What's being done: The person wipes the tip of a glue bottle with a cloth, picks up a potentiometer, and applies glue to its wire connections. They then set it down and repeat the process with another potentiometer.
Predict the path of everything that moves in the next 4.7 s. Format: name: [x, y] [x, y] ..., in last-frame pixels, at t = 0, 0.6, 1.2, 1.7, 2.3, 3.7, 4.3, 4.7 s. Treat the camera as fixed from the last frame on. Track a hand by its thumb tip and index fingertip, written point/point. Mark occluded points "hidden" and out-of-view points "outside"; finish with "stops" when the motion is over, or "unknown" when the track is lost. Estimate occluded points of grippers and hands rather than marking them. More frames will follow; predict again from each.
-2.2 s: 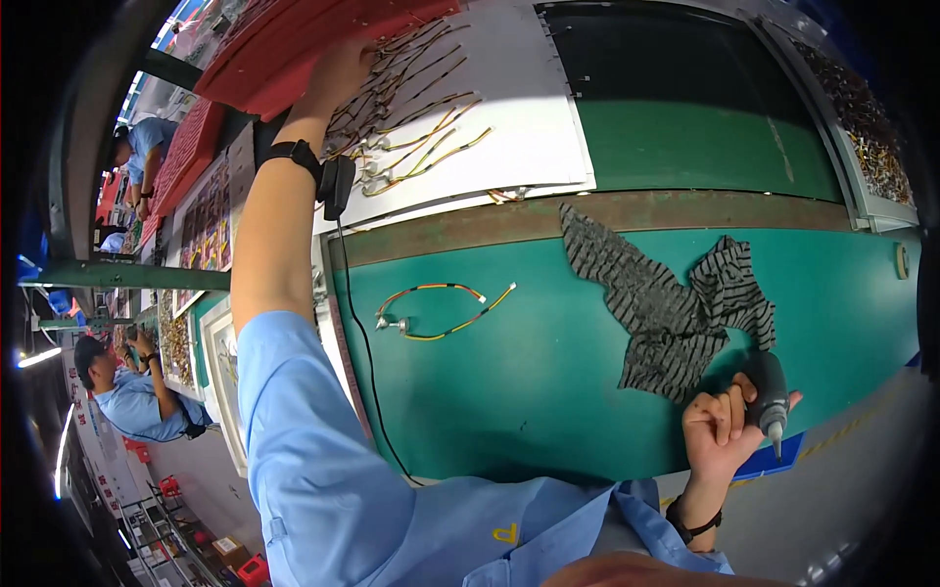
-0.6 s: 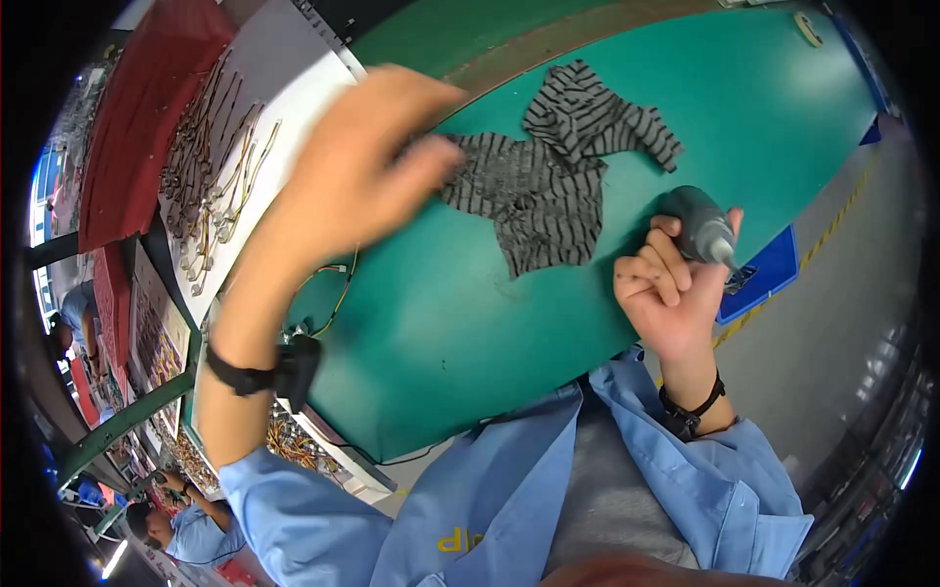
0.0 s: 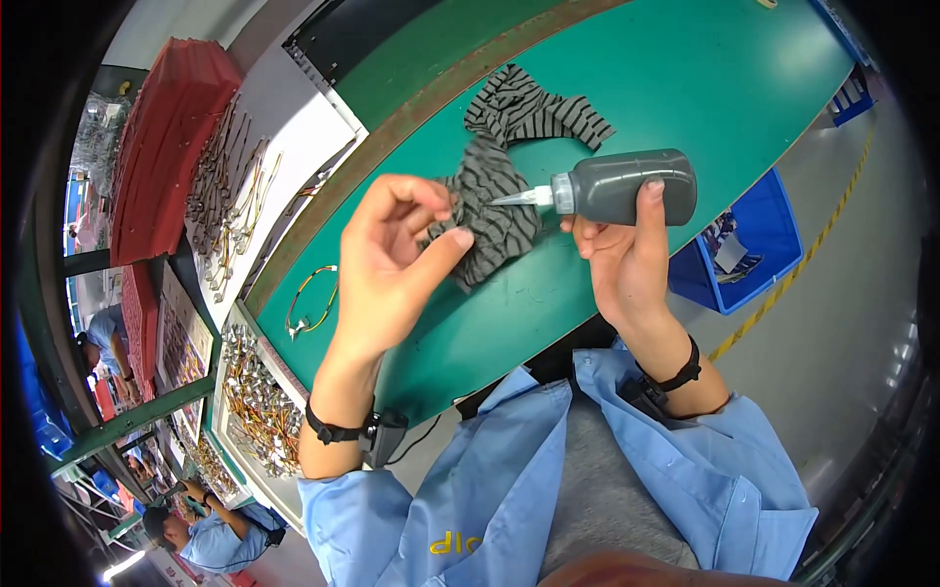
dark glue bottle with white nozzle: [624, 188] [645, 266] [559, 263] [552, 378] [577, 325] [590, 319] [583, 328] [571, 369]
larger grey striped cloth: [492, 213] [481, 225] [473, 268] [517, 380] [505, 326] [462, 288] stops
potentiometer with yellow and red wires: [305, 326] [305, 326] [305, 326] [305, 326] [305, 326] [321, 334] [373, 352] [490, 423]
left hand: [462, 234]/[442, 205] [478, 299]/[456, 243] [475, 382]/[462, 365] [495, 464]/[498, 454] [459, 374]/[482, 354] [325, 334]/[318, 321] [367, 356]/[360, 350] [472, 404]/[468, 409]
right hand: [659, 181]/[597, 186] [628, 307]/[624, 220] [592, 247]/[534, 259] [589, 366]/[536, 363] [621, 300]/[556, 332] [632, 290]/[552, 325] [626, 300]/[543, 332] [636, 347]/[522, 356]

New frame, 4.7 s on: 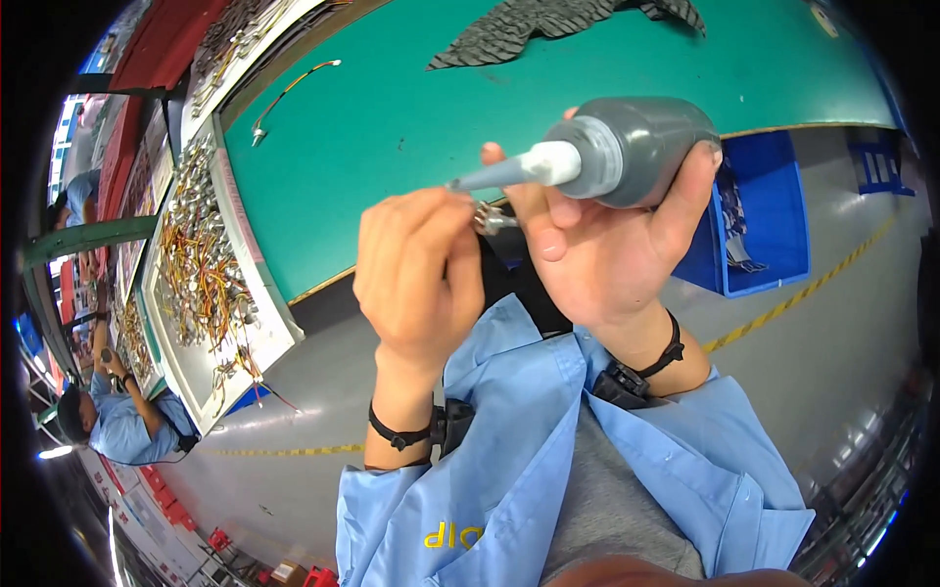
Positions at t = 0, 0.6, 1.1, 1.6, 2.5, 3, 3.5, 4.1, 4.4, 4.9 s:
dark glue bottle with white nozzle: [632, 151] [682, 225] [674, 267] [636, 277] [623, 184] [742, 293] [732, 326] stops
potentiometer with yellow and red wires: [486, 217] [528, 229] [510, 261] [503, 238] [455, 188] [499, 278] [511, 299] stops
left hand: [459, 210]/[457, 194] [545, 249]/[520, 221] [526, 266]/[519, 234] [528, 250]/[508, 216] [520, 278]/[517, 239] [519, 293]/[505, 243] [524, 315]/[513, 274] [527, 312]/[511, 270] stops
right hand: [717, 148]/[571, 102] [772, 252]/[636, 137] [782, 315]/[637, 183] [743, 368]/[625, 156] [809, 328]/[662, 124] [800, 438]/[732, 201] [765, 469]/[736, 238] [759, 470]/[738, 251] [764, 466]/[742, 245] [766, 459]/[746, 244]

